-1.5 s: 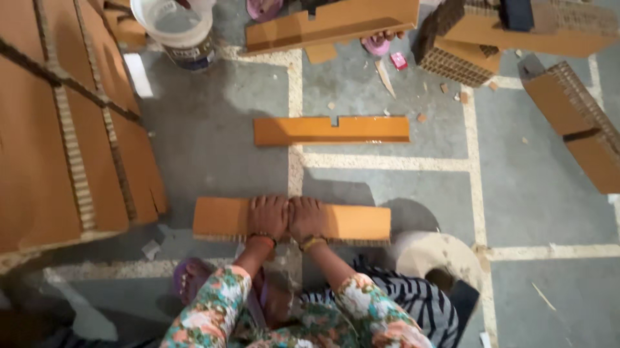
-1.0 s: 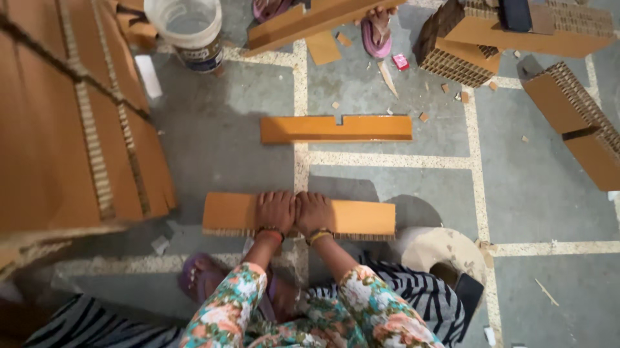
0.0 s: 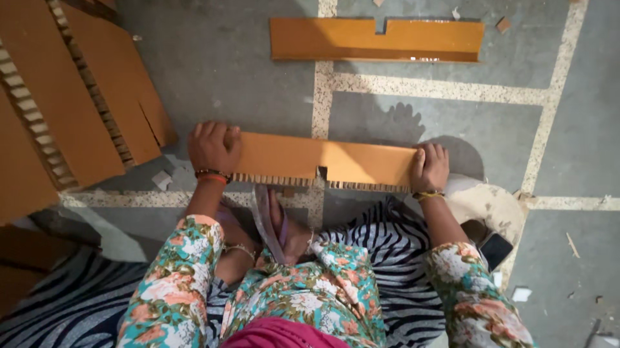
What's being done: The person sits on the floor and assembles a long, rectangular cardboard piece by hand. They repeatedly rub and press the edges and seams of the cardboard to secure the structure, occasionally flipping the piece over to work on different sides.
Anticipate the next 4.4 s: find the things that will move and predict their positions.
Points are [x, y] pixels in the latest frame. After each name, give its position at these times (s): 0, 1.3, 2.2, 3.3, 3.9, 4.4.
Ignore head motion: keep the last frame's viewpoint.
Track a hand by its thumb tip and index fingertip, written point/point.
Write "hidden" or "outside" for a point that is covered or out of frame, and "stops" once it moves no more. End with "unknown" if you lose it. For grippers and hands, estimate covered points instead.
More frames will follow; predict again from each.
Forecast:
left hand: [237, 128]/[228, 134] [314, 136]/[308, 133] [208, 129]/[212, 131] [327, 140]/[324, 140] [294, 138]/[290, 134] [233, 127]/[228, 128]
right hand: [420, 149]/[417, 148] [317, 144]/[319, 139] [405, 153]/[407, 148] [332, 150]/[338, 142] [351, 152]/[354, 146] [406, 151]/[406, 149]

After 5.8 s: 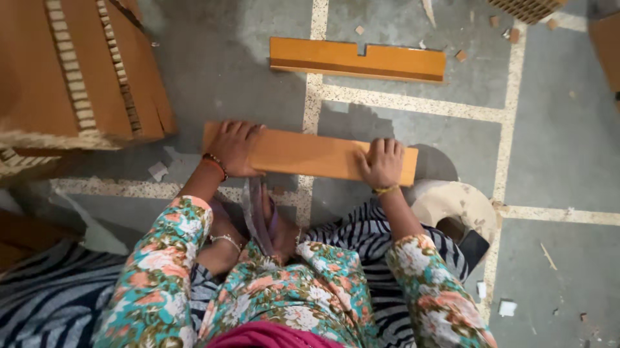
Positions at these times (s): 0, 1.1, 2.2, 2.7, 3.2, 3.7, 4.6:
left hand: [261, 175]/[260, 125] [287, 175]/[284, 130] [267, 148]/[260, 124] [236, 126]/[230, 130] [250, 133]/[242, 131] [323, 137]/[316, 137] [244, 118]/[239, 117]
right hand: [356, 153]/[373, 144] [305, 152]/[318, 133] [334, 148]/[336, 136] [391, 152]/[388, 148] [389, 152]/[389, 150] [322, 139]/[324, 136] [411, 146]/[417, 142]

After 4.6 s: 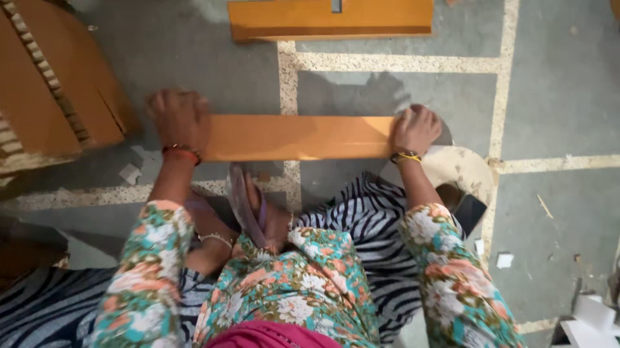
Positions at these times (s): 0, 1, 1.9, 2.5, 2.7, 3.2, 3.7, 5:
long honeycomb cardboard block: [295, 137] [292, 136] [290, 136] [283, 137] [286, 138] [284, 139] [291, 134] [300, 95]
left hand: [210, 104]/[204, 102] [222, 112]/[215, 116] [280, 120]/[269, 115] [176, 110]/[173, 118] [178, 113]/[175, 119] [185, 114]/[176, 115] [297, 120]/[290, 116] [336, 128]/[287, 103]
right hand: [400, 111]/[406, 106] [348, 120]/[349, 114] [275, 122]/[276, 114] [388, 110]/[390, 110] [391, 110]/[389, 115] [384, 112]/[387, 109] [299, 111]/[303, 101] [333, 186]/[372, 152]

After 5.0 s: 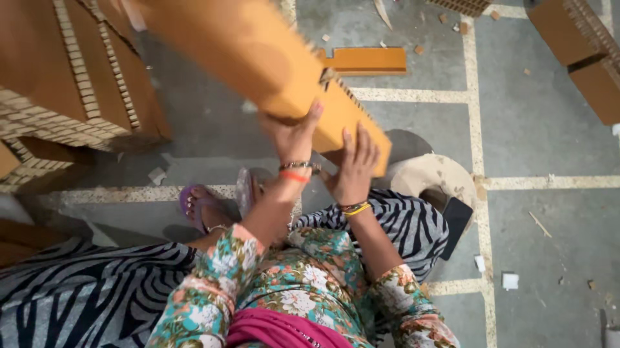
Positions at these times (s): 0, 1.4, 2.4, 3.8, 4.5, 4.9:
long honeycomb cardboard block: [291, 82] [274, 134] [282, 107] stops
notched folded cardboard cover strip: [354, 62] [329, 67] [466, 103] [251, 205] [263, 204] [272, 195]
left hand: [317, 106]/[282, 92] [259, 157]/[268, 113] [267, 144]/[255, 132] [268, 256]/[233, 161] [269, 223]/[260, 183] [265, 213]/[267, 183]
right hand: [321, 168]/[347, 129] [296, 90]/[286, 45] [398, 151]/[485, 81] [260, 240]/[247, 145] [257, 218]/[270, 172] [259, 203]/[286, 177]

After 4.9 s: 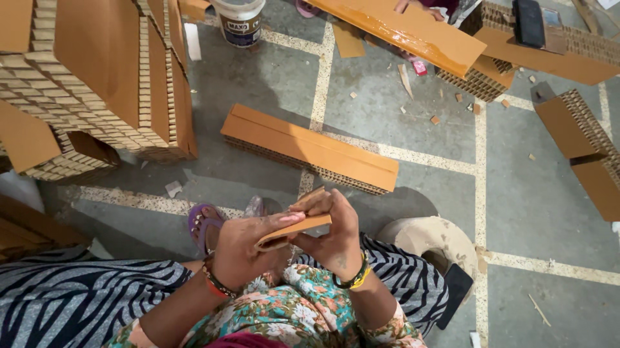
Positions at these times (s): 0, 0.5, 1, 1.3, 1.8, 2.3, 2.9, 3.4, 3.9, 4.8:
notched folded cardboard cover strip: [293, 228] [290, 224] [280, 213] [279, 212] [286, 217] [273, 202] [286, 218] [280, 175] [281, 201] [282, 178]
left hand: [288, 244]/[296, 216] [284, 235]/[293, 212] [279, 233]/[288, 191] [283, 225]/[288, 196] [282, 219]/[292, 201] [275, 221]/[273, 195] [289, 217]/[293, 194] [289, 201]/[285, 188] [286, 223]/[284, 210] [288, 213]/[287, 203]
right hand: [284, 233]/[314, 214] [283, 226]/[312, 213] [280, 230]/[307, 174] [280, 221]/[305, 195] [281, 216]/[307, 208] [269, 223]/[305, 164] [290, 201]/[308, 196] [289, 214]/[318, 160] [278, 222]/[304, 175] [282, 214]/[307, 170]

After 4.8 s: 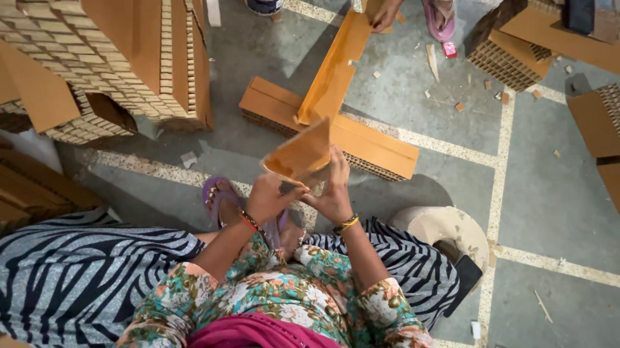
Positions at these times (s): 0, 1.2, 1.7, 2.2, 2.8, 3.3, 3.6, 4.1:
notched folded cardboard cover strip: [300, 157] [310, 154] [330, 157] [397, 207] [317, 183] [343, 186] [348, 189] [355, 208]
left hand: [304, 193]/[303, 183] [305, 179]/[306, 170] [345, 179]/[345, 177] [340, 211]/[325, 199] [319, 228]/[299, 140] [339, 192]/[317, 168] [341, 204]/[322, 172] [343, 220]/[332, 180]
right hand: [297, 193]/[328, 150] [310, 185]/[328, 168] [387, 214]/[410, 186] [352, 224]/[406, 172] [310, 229]/[319, 171] [334, 195]/[341, 188] [338, 205]/[349, 175] [369, 225]/[381, 203]

